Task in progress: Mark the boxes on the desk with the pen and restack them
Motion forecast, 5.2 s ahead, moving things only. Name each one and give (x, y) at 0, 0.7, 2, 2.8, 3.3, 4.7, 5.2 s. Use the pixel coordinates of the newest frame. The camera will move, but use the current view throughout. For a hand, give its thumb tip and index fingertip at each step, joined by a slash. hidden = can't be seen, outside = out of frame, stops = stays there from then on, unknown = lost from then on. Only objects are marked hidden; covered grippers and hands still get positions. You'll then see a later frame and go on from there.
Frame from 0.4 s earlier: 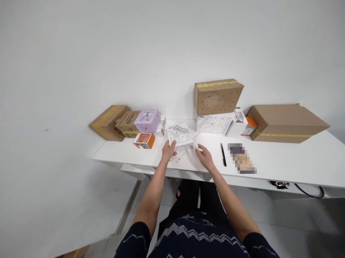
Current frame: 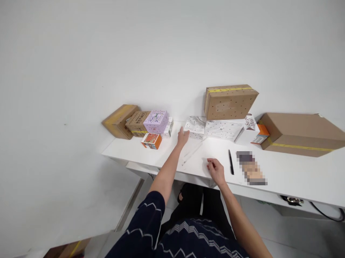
small orange box: (151, 141) (181, 152) (212, 158) (213, 158) (214, 159) (208, 157) (204, 156)
black pen: (231, 162) (231, 162) (237, 157) (233, 162) (231, 161) (237, 163) (237, 163)
left hand: (188, 131)/(183, 127) (183, 157)/(175, 145) (207, 157)/(204, 151) (207, 153)/(208, 152) (209, 167)/(210, 157) (204, 151)/(201, 148) (207, 162)/(196, 146)
right hand: (210, 162)/(207, 160) (210, 163)/(207, 160) (237, 165)/(233, 157) (236, 166)/(230, 160) (234, 165)/(229, 160) (235, 162)/(234, 160) (235, 162)/(234, 160)

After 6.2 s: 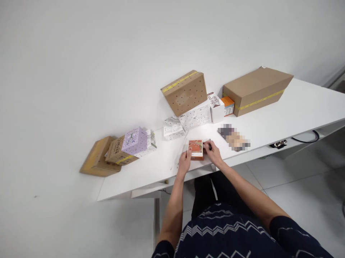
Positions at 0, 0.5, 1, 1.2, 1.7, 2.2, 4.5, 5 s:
black pen: (210, 145) (221, 137) (210, 135) (203, 135) (201, 137) (200, 138) (211, 146) (211, 146)
smartphone: (233, 138) (233, 138) (233, 138) (233, 138) (233, 138) (233, 138) (204, 165) (202, 162)
left hand: (190, 151)/(192, 151) (194, 154)/(188, 146) (200, 153)/(193, 146) stops
right hand: (206, 143)/(206, 143) (220, 135)/(214, 135) (201, 134)/(202, 138) (195, 137)/(195, 139) (194, 140)/(197, 143) (194, 140)/(196, 143) (209, 156)/(195, 159) (207, 152)/(194, 154)

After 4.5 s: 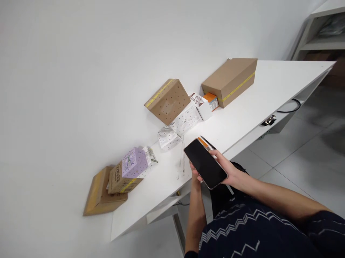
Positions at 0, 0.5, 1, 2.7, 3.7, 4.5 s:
purple patterned box: (134, 162) (134, 162) (134, 162) (134, 162) (182, 155) (189, 150)
smartphone: (205, 163) (203, 161) (213, 147) (226, 127) stops
right hand: (207, 153)/(196, 161) (205, 150)/(193, 156) (214, 139)/(204, 142) (198, 162)/(199, 165) (200, 154)/(197, 154) (200, 152)/(196, 148)

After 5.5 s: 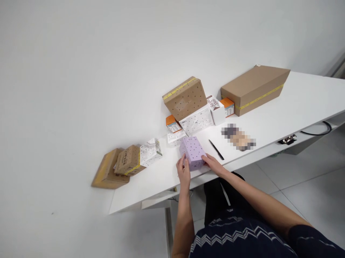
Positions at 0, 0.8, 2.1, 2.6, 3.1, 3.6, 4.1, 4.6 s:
black pen: (216, 149) (216, 149) (216, 149) (216, 149) (216, 149) (213, 147) (223, 139) (200, 136)
left hand: (186, 160)/(184, 155) (184, 160)/(188, 156) (194, 160)/(190, 154) (189, 158)/(184, 154) (191, 159)/(186, 151) (186, 163)/(181, 154) (199, 157)/(194, 150) (201, 156)/(199, 149)
right hand: (202, 156)/(198, 152) (204, 155)/(203, 152) (207, 155)/(204, 161) (211, 155)/(208, 159) (207, 155)/(202, 146) (217, 152)/(215, 145) (223, 142)/(221, 137) (198, 134)/(196, 134)

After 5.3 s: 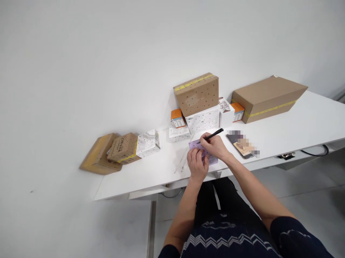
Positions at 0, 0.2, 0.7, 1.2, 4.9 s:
smartphone: (242, 144) (242, 144) (242, 144) (242, 144) (223, 154)
right hand: (201, 141)/(201, 142) (201, 140)/(201, 143) (201, 141)/(201, 144) (204, 137)/(204, 141) (230, 147)/(211, 146)

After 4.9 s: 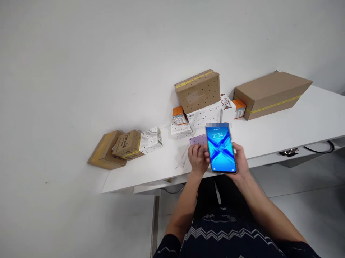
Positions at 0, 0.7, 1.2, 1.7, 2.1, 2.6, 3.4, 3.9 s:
purple patterned box: (200, 145) (204, 146) (204, 147) (193, 151) (155, 138) (160, 122) (163, 125) (163, 125)
small white patterned box: (151, 140) (151, 140) (151, 140) (151, 140) (151, 140) (151, 140) (152, 148) (177, 158)
smartphone: (221, 148) (237, 142) (241, 145) stops
left hand: (207, 151)/(205, 145) (206, 151)/(205, 145) (201, 159)/(189, 144) (194, 163)/(184, 149) (166, 144)/(147, 145) (168, 127)/(153, 129) (163, 154)/(155, 150) (190, 170)/(181, 162)
right hand: (228, 142)/(210, 142) (234, 146)/(238, 137) (222, 152)/(218, 145) (210, 158)/(206, 149) (202, 160)/(197, 158) (202, 162)/(198, 162) (202, 163)/(198, 163) (203, 160)/(199, 157)

